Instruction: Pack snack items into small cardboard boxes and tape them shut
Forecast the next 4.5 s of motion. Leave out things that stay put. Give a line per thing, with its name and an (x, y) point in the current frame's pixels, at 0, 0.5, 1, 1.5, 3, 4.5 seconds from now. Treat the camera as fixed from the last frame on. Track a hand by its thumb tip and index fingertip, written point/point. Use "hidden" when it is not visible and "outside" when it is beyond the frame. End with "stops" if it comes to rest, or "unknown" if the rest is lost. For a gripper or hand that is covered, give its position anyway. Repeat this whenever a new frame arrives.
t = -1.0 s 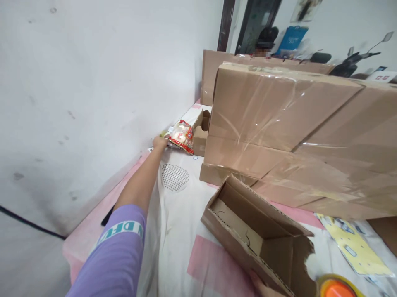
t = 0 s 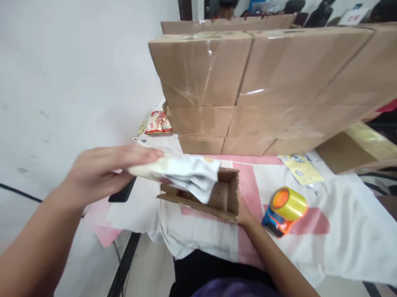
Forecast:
small cardboard box: (219, 185) (195, 187) (196, 186) (205, 196) (202, 199) (202, 199)
white snack packet: (177, 173) (208, 198) (200, 200) hidden hidden hidden
orange and blue tape dispenser with yellow tape: (285, 210) (285, 210) (285, 210) (285, 210) (337, 282) (299, 214)
left hand: (141, 168)/(153, 159) (186, 194)/(195, 195) (162, 207)/(164, 176) (191, 196)/(182, 179) (292, 293)/(287, 283) (224, 248)/(215, 226)

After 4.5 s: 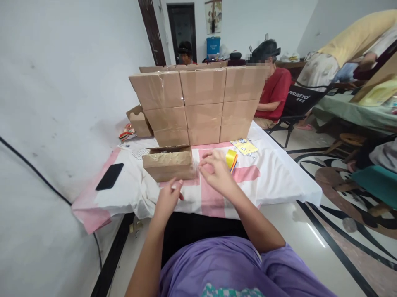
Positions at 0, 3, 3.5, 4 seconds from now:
right hand: (198, 167)/(197, 172) (192, 168)/(193, 167) (192, 167)/(193, 168) (199, 165)/(199, 158)

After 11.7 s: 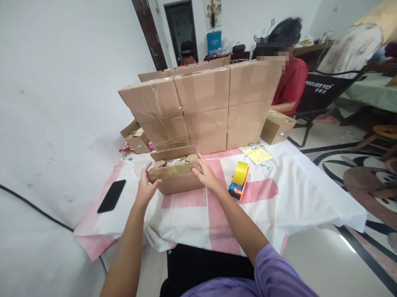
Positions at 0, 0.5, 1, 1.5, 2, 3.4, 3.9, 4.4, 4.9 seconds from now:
orange and blue tape dispenser with yellow tape: (238, 180) (238, 180) (237, 182) (236, 196) (248, 196) (291, 224) (249, 185) (247, 178) (247, 178)
left hand: (162, 176)/(152, 162) (179, 171)/(179, 162) (184, 174)/(182, 161) (236, 210)/(236, 214) (248, 224)/(243, 230) (226, 224)/(219, 232) (199, 199)/(197, 193) (217, 201)/(216, 195) (185, 169)/(185, 161)
right hand: (191, 168)/(191, 162) (192, 165)/(191, 162) (237, 178)/(238, 174) (244, 193)/(237, 197) (269, 185)/(255, 186) (329, 212)/(307, 212) (250, 176)/(249, 174) (213, 193)/(215, 196) (188, 155)/(189, 158)

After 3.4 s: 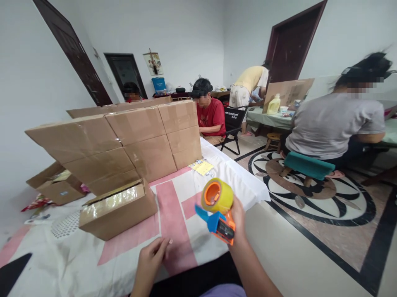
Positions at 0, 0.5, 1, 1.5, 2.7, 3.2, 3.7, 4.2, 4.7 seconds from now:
orange and blue tape dispenser with yellow tape: (217, 210) (193, 194) (191, 189) stops
small blue and white sticker: hidden hidden hidden hidden hidden (204, 157) (171, 180) (156, 192) (162, 194)
left hand: (173, 237)/(171, 253) (140, 224)/(141, 220) (158, 217)/(161, 214) (124, 199)/(125, 190) (141, 204)/(138, 190) (143, 202)/(140, 190) (172, 182)/(172, 179) (153, 194)/(154, 189) (160, 193)/(159, 189)
right hand: (230, 190)/(223, 196) (190, 185)/(192, 184) (153, 210)/(154, 212) (129, 184)/(131, 186) (206, 159)/(205, 159) (202, 159)/(202, 159) (171, 179)/(174, 189) (157, 189)/(159, 197) (167, 197)/(163, 193)

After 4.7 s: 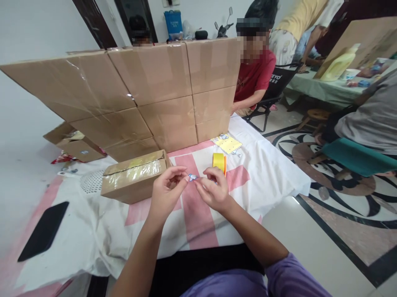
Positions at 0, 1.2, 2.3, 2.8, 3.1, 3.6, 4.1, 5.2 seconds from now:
small cardboard box: (135, 177) (135, 177) (136, 183) (140, 184) (142, 185) (145, 183) (146, 184) (239, 198)
small blue and white sticker: (192, 177) (249, 161) (166, 178) (172, 181) (176, 179) (175, 180) (174, 180) hidden
left hand: (190, 176)/(187, 170) (234, 138)/(230, 134) (118, 160)/(118, 169) (127, 160)/(124, 168) (133, 159)/(129, 167) (135, 160)/(130, 166) (134, 159)/(130, 165) (160, 161)/(168, 157)
right hand: (197, 181)/(194, 177) (251, 160)/(249, 160) (167, 177)/(167, 169) (171, 181)/(172, 175) (174, 182)/(177, 181) (171, 192)/(173, 178) (166, 200)/(173, 179) (275, 243)/(302, 185)

